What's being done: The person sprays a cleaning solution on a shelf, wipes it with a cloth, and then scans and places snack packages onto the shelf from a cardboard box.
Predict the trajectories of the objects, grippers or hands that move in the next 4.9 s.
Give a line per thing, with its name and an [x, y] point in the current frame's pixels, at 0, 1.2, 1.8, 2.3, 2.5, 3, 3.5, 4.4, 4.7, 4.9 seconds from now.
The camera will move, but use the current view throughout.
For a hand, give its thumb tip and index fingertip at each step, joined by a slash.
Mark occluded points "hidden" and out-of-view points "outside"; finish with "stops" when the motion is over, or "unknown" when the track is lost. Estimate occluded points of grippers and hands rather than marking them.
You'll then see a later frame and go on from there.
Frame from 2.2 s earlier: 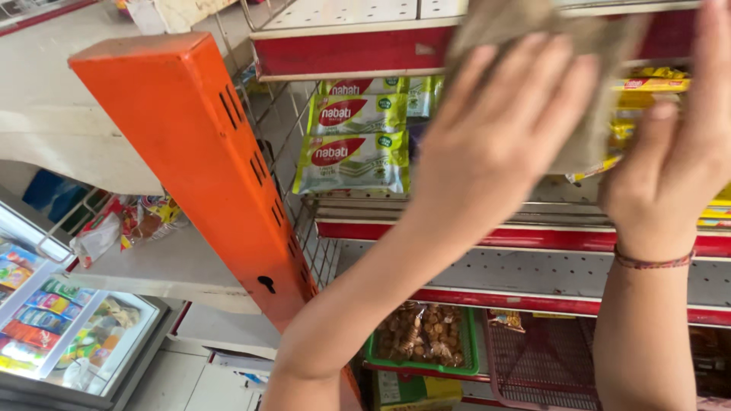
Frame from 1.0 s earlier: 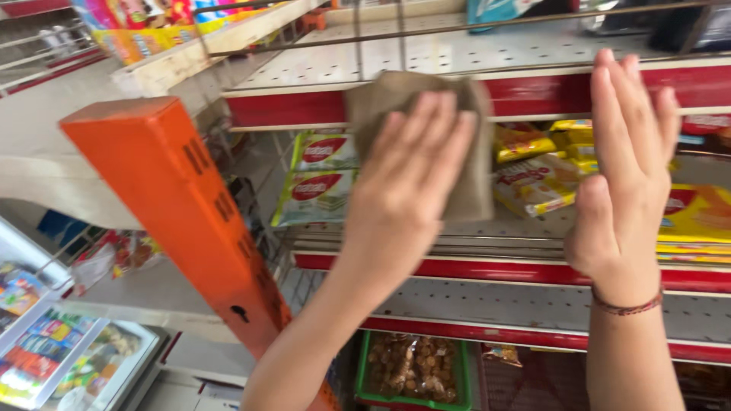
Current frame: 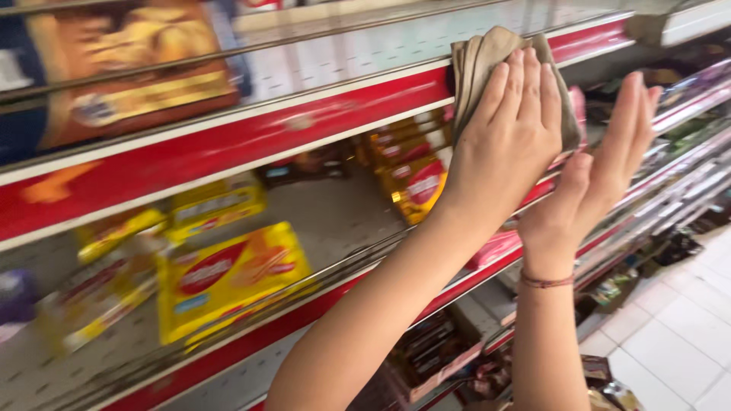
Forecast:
olive-brown folded cloth: [508, 86] [477, 106] outside hidden hidden hidden outside [4, 96] [206, 67] [303, 41]
left hand: [538, 112]/[536, 60] [504, 130]/[508, 85] outside unknown
right hand: [588, 150]/[626, 86] [558, 162]/[571, 100] outside/[16, 200] unknown

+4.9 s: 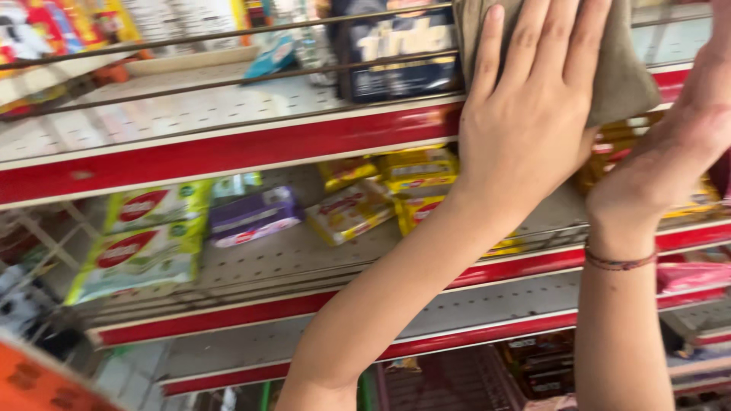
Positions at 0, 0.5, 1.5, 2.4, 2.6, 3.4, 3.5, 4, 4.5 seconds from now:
olive-brown folded cloth: [565, 57] [672, 52] outside [580, 126] [479, 138] [163, 207] [179, 226] [358, 372] outside
left hand: [585, 108]/outside [685, 91]/outside outside [599, 152]/[606, 132] [471, 195]/[484, 149] [142, 213]/[76, 192] [157, 235]/[107, 212] [345, 392]/[342, 349] outside
right hand: [693, 115]/[719, 18] outside outside [679, 196]/[689, 110] [548, 211]/[561, 114] [141, 292]/[170, 192] [170, 296]/[205, 199] [382, 371]/[387, 339] outside

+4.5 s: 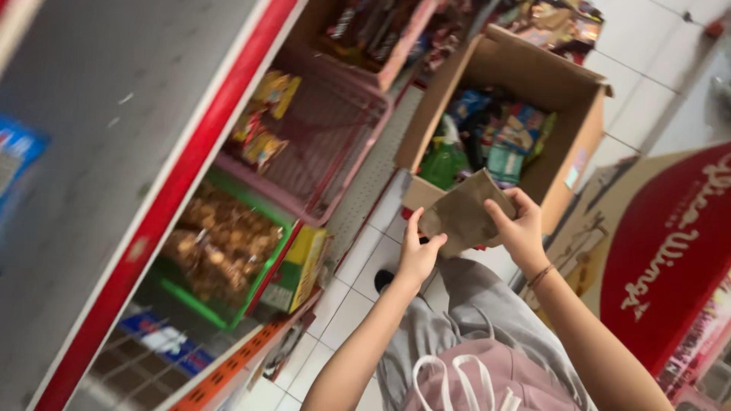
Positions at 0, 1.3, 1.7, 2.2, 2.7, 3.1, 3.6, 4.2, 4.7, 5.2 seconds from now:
olive-brown folded cloth: [466, 213] [576, 161] [578, 136] [522, 132] stops
frayed green checkered rag: hidden hidden [530, 157] [514, 166] [444, 166] [412, 169] [397, 187] [372, 249] [172, 279] [245, 192]
left hand: [445, 235]/[424, 206] [491, 201]/[482, 198] [512, 145]/[508, 153] [460, 169]/[479, 152] [400, 208]/[378, 183] [416, 202]/[372, 188] [416, 225]/[365, 207] [386, 287]/[324, 257] [200, 281]/[172, 270] [263, 191]/[256, 178]
right hand: [488, 201]/[492, 199] [590, 155]/[596, 153] [589, 139]/[594, 135] [543, 153]/[514, 145] [468, 146]/[454, 138] [443, 149]/[425, 149] [425, 188]/[404, 155] [364, 211]/[344, 209] [304, 221]/[281, 181] [297, 225]/[277, 182]

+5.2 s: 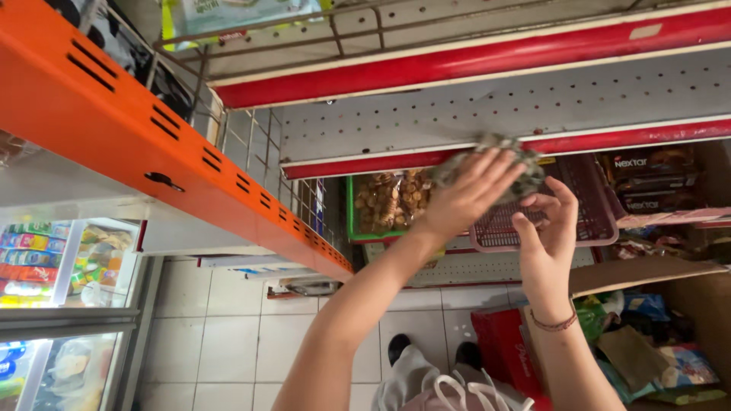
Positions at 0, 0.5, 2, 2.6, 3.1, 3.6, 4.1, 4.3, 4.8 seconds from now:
frayed green checkered rag: [491, 169] [353, 183] outside outside outside [680, 165] [434, 177] [346, 186] [293, 186]
left hand: [494, 181]/[521, 168] [375, 191]/[386, 176] outside outside outside [694, 195]/[729, 168] [451, 195]/[466, 173] [359, 193]/[369, 173] [308, 199]/[279, 176]
right hand: [515, 217]/[543, 182] [467, 210]/[485, 180] outside outside outside outside [515, 186]/[517, 168] [437, 188]/[435, 172] [395, 192]/[390, 175]

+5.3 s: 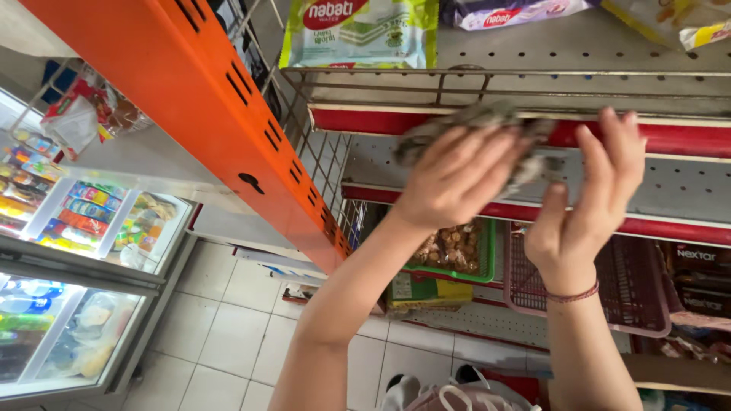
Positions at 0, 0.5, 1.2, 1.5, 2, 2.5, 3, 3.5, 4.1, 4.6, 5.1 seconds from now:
frayed green checkered rag: [480, 143] [442, 141] [447, 141] [701, 167] outside outside outside outside [662, 166] [356, 140] [455, 122]
left hand: [519, 164]/[518, 147] [488, 154]/[460, 142] [494, 150]/[480, 131] outside outside outside outside outside [702, 191]/[727, 165] [376, 148]/[369, 124] [484, 149]/[482, 131]
right hand: [562, 178]/[588, 132] [551, 174]/[567, 115] [609, 192]/[631, 121] outside outside outside outside outside outside [525, 192]/[533, 155] [527, 128]/[564, 54]

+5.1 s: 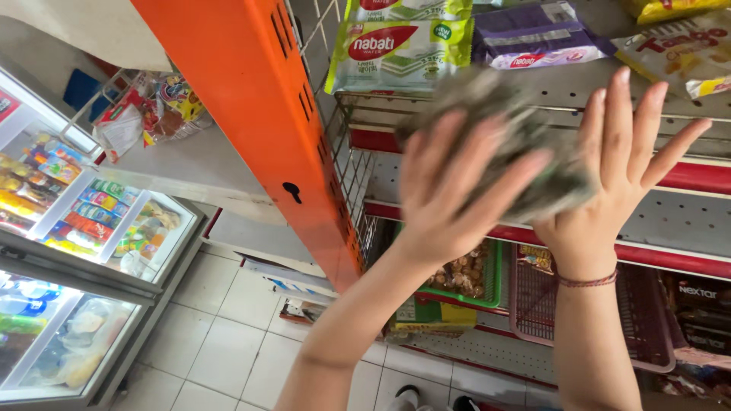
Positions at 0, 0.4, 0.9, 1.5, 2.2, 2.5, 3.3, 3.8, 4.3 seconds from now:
frayed green checkered rag: [497, 146] [403, 103] [434, 114] [649, 126] outside outside outside outside outside
left hand: [520, 171]/[526, 155] [420, 121]/[444, 87] [444, 125]/[461, 95] [700, 171]/outside outside outside outside outside outside
right hand: [558, 154]/[596, 93] [575, 153]/[595, 89] [571, 156]/[596, 90] [713, 190]/outside outside outside outside outside outside

